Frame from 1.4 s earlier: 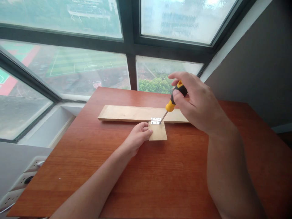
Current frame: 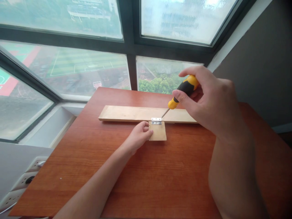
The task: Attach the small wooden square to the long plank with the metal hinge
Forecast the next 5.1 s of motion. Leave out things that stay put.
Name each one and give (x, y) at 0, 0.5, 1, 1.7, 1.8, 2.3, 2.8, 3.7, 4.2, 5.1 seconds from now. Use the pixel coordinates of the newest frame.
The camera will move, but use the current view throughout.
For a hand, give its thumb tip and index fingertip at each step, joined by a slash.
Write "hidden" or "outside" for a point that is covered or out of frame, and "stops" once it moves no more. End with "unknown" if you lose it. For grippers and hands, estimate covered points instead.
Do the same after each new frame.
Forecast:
yellow and black screwdriver: (179, 96) (181, 96) (181, 115) (182, 131) stops
small wooden square with hinge: (158, 131) (157, 131) (157, 131) (157, 131) (157, 131) (157, 131) (157, 131) (162, 127) (158, 111) (161, 129)
left hand: (156, 130)/(153, 128) (145, 126)/(146, 127) (144, 126)/(144, 128) (144, 126)/(145, 127) (143, 124)/(144, 125) (140, 122)/(141, 114) (142, 120)/(144, 113) (152, 128)/(157, 126) (153, 111)/(153, 111) (152, 130)/(156, 131)

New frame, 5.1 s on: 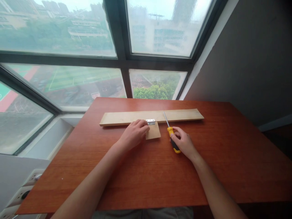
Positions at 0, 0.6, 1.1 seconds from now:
yellow and black screwdriver: (172, 133) (171, 133) (182, 129)
small wooden square with hinge: (153, 131) (151, 130) (163, 126)
long wooden plank: (152, 117) (151, 117) (163, 113)
left hand: (144, 131)/(148, 132) (138, 124)/(140, 118) (151, 119)/(155, 116)
right hand: (171, 134)/(170, 130) (171, 134)/(170, 129) (181, 130)/(182, 126)

